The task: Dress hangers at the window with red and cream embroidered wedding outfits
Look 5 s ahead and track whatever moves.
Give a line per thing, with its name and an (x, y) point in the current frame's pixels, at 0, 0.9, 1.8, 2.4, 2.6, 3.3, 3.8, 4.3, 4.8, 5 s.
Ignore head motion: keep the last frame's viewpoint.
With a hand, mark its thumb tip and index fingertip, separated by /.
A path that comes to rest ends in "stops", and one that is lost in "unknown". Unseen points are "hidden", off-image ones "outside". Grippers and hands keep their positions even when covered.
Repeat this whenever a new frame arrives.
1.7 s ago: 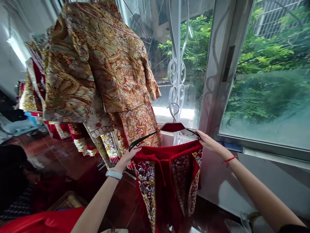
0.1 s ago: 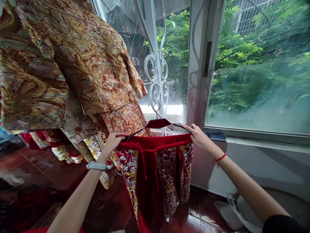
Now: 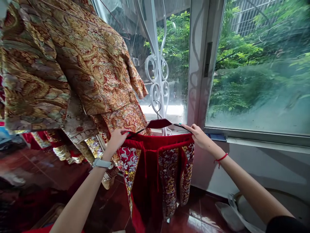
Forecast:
red embroidered pleated skirt: (157, 173) (166, 174) (168, 169) (166, 167) (165, 173) (157, 171) (154, 167) stops
left hand: (127, 133)/(130, 133) (147, 129)/(147, 123) (151, 129)/(153, 121) (146, 131)/(149, 122) (147, 132)/(150, 123) (140, 133)/(140, 130) (134, 136)/(134, 131) stops
right hand: (193, 134)/(181, 125) (192, 136)/(181, 125) (207, 127)/(199, 121) (189, 113)/(181, 111) (173, 125)/(167, 118) (179, 130)/(176, 131) (185, 130)/(179, 129) (181, 130)/(181, 130) (211, 134)/(208, 131) (209, 150)/(203, 144)

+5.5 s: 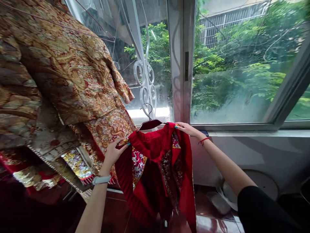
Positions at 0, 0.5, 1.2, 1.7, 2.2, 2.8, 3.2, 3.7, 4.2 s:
red embroidered pleated skirt: (156, 173) (152, 173) (153, 173) (154, 167) (153, 165) (151, 168) (150, 169) (152, 171) (148, 176)
left hand: (126, 144)/(125, 141) (127, 159)/(111, 154) (145, 169)/(137, 161) (142, 129)/(144, 121) (145, 128)/(145, 121) (142, 144)/(139, 135) (156, 166)/(150, 163) (157, 166)/(152, 163) unknown
right hand: (177, 127)/(175, 124) (174, 132)/(177, 133) (170, 129)/(169, 130) (173, 116)/(171, 118) (175, 120)/(173, 123) (171, 126)/(167, 127) (170, 129)/(165, 124) (162, 155)/(161, 157) (150, 156)/(153, 162)

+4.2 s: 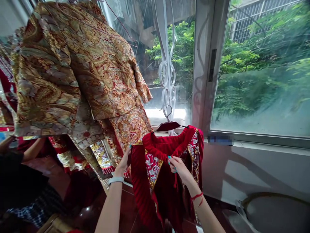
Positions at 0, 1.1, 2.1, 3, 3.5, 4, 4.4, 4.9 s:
red embroidered pleated skirt: (166, 178) (167, 174) (163, 184) (173, 179) (176, 178) (169, 181) (168, 189) (168, 182)
right hand: (169, 157)/(171, 164) (179, 173)/(181, 183) (193, 135)/(189, 136) (170, 172)/(167, 178) (164, 156)/(168, 157) (163, 155)/(167, 156) (163, 157)/(169, 159) (165, 149)/(170, 151)

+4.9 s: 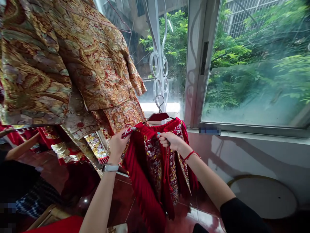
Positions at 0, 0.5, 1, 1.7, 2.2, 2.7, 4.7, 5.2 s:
red embroidered pleated skirt: (159, 165) (162, 162) (165, 160) (163, 165) (159, 165) (160, 164) (166, 166) (165, 164)
left hand: (129, 134)/(127, 130) (136, 133)/(133, 127) (161, 166)/(164, 170) (169, 167)/(172, 175) (167, 174)/(170, 184) (167, 177)/(169, 185) (164, 136)/(163, 140) (169, 138)/(167, 141)
right hand: (156, 136)/(161, 139) (160, 145)/(166, 148) (175, 141)/(176, 149) (191, 122)/(187, 124) (189, 126)/(184, 125) (194, 131)/(190, 126) (161, 139)/(168, 143) (173, 135)/(174, 142)

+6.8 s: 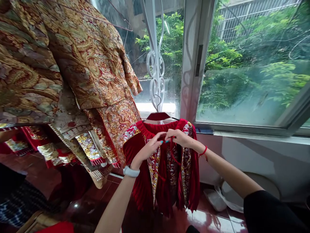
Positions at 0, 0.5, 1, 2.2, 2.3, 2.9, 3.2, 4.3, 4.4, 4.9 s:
red embroidered pleated skirt: (162, 165) (161, 161) (160, 162) (161, 163) (160, 162) (159, 161) (159, 163) (158, 159) (158, 160) (158, 162)
left hand: (162, 144)/(165, 137) (167, 139)/(167, 136) (134, 162)/(124, 172) (160, 143)/(161, 148) unknown
right hand: (168, 139)/(165, 143) (169, 137)/(167, 140) (170, 136)/(169, 140) (172, 149)/(170, 148) (168, 144)/(166, 147) (179, 145)/(175, 147) (173, 140)/(170, 139) (168, 134)/(166, 138) (171, 135)/(168, 141) (170, 134)/(170, 137)

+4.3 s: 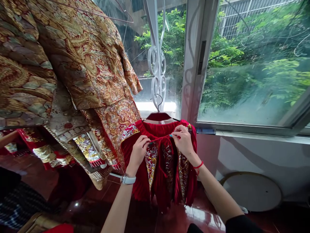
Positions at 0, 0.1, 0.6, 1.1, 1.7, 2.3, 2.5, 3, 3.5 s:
left hand: (149, 142)/(153, 143) (147, 145)/(151, 145) (157, 151)/(156, 153) (155, 152)/(152, 152) (153, 149)/(150, 150) (148, 148)/(148, 149) (136, 138)/(134, 132) (127, 130)/(130, 128) unknown
right hand: (171, 135)/(169, 139) (174, 136)/(171, 142) (173, 135)/(173, 138) (178, 140)/(180, 145) (182, 139)/(183, 145) (181, 143)/(181, 148) (188, 128)/(186, 122) (187, 124)/(185, 124) unknown

